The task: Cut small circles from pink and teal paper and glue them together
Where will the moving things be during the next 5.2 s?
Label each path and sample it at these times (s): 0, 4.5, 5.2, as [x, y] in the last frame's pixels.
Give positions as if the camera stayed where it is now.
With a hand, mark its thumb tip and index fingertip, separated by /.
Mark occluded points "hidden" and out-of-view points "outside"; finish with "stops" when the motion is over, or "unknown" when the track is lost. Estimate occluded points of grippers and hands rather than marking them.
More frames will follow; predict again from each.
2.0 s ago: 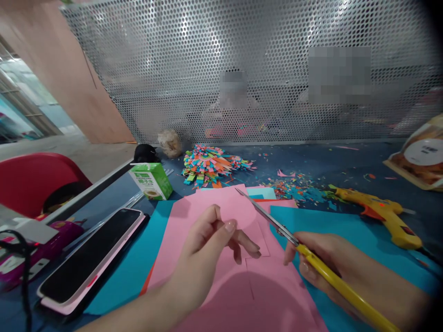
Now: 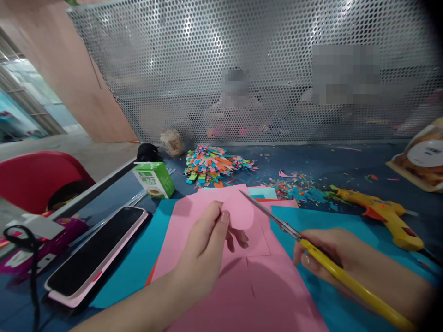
small pink paper circle: [238, 212] [244, 222] [240, 215]
left hand: [230, 210]/[231, 230] [261, 230]/[243, 241] [250, 221]/[235, 233]

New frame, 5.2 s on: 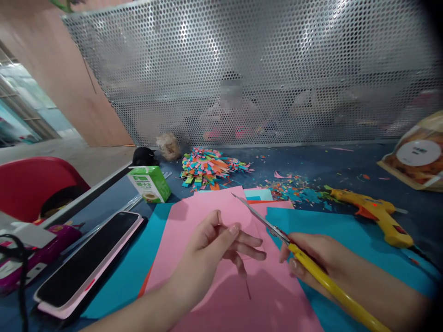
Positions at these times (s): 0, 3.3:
right hand: [279, 263]/[289, 273] [276, 254]/[289, 262]

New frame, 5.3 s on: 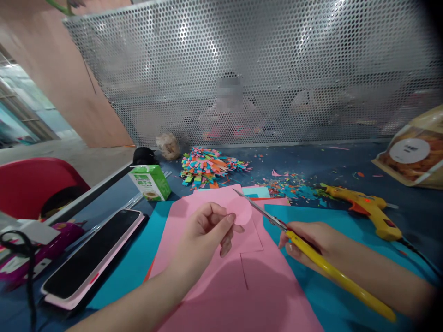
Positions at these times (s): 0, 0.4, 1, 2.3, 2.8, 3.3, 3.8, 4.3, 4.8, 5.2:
yellow-handled scissors: [292, 237] [294, 236] [293, 236] [292, 238] [291, 238] [291, 239] [290, 239] [293, 238] [293, 240] [296, 221]
small pink paper circle: [239, 211] [237, 207] [239, 209] [233, 208] [234, 209] [233, 210] [235, 214] [235, 214] [232, 217] hidden
left hand: [237, 214]/[228, 222] [228, 207]/[225, 216] [230, 208]/[227, 215] [225, 205]/[228, 202] [226, 205]/[230, 204] [222, 203]/[221, 195] [240, 216]/[227, 196] [241, 214]/[229, 196] [226, 214]/[227, 224] [240, 217]/[221, 212]
right hand: [276, 249]/[288, 254] [277, 242]/[299, 256] [276, 243]/[300, 258] [277, 249]/[298, 262] [275, 248]/[300, 261] unknown

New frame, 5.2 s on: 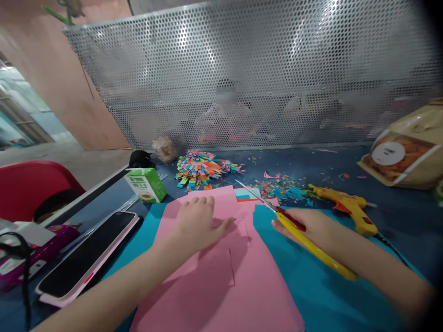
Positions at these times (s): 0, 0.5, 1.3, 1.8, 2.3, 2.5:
yellow-handled scissors: [282, 219] [289, 208] [298, 193] [296, 193] [293, 196] [287, 200]
left hand: [232, 217]/[214, 213] [249, 220]/[246, 211] [264, 180]/[263, 172] [247, 205]/[244, 198] unknown
right hand: [271, 222]/[290, 235] [275, 211]/[296, 224] [289, 195]/[304, 207] [287, 193]/[302, 207] [286, 198]/[296, 209] [278, 202]/[289, 214]

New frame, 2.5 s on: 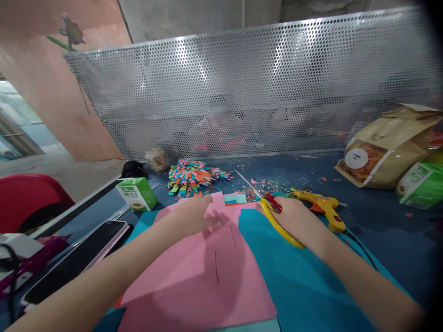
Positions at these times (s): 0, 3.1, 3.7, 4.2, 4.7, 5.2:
yellow-handled scissors: [266, 204] hidden hidden hidden [255, 241] [259, 238]
small pink paper circle: hidden [209, 222] [205, 220] [204, 219] [205, 214] [205, 209]
left hand: [219, 218]/[215, 205] [220, 220]/[205, 231] [217, 217]/[207, 222] [216, 216]/[201, 228] [214, 212]/[198, 224] [210, 209]/[198, 223]

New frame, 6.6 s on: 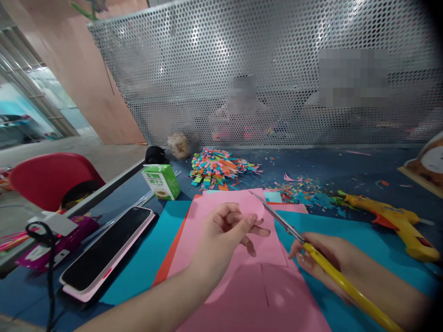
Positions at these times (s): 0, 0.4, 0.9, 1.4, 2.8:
left hand: [263, 215]/[243, 219] [264, 216]/[245, 219] [263, 216]/[248, 220] [258, 213]/[250, 216] [253, 210]/[247, 210]

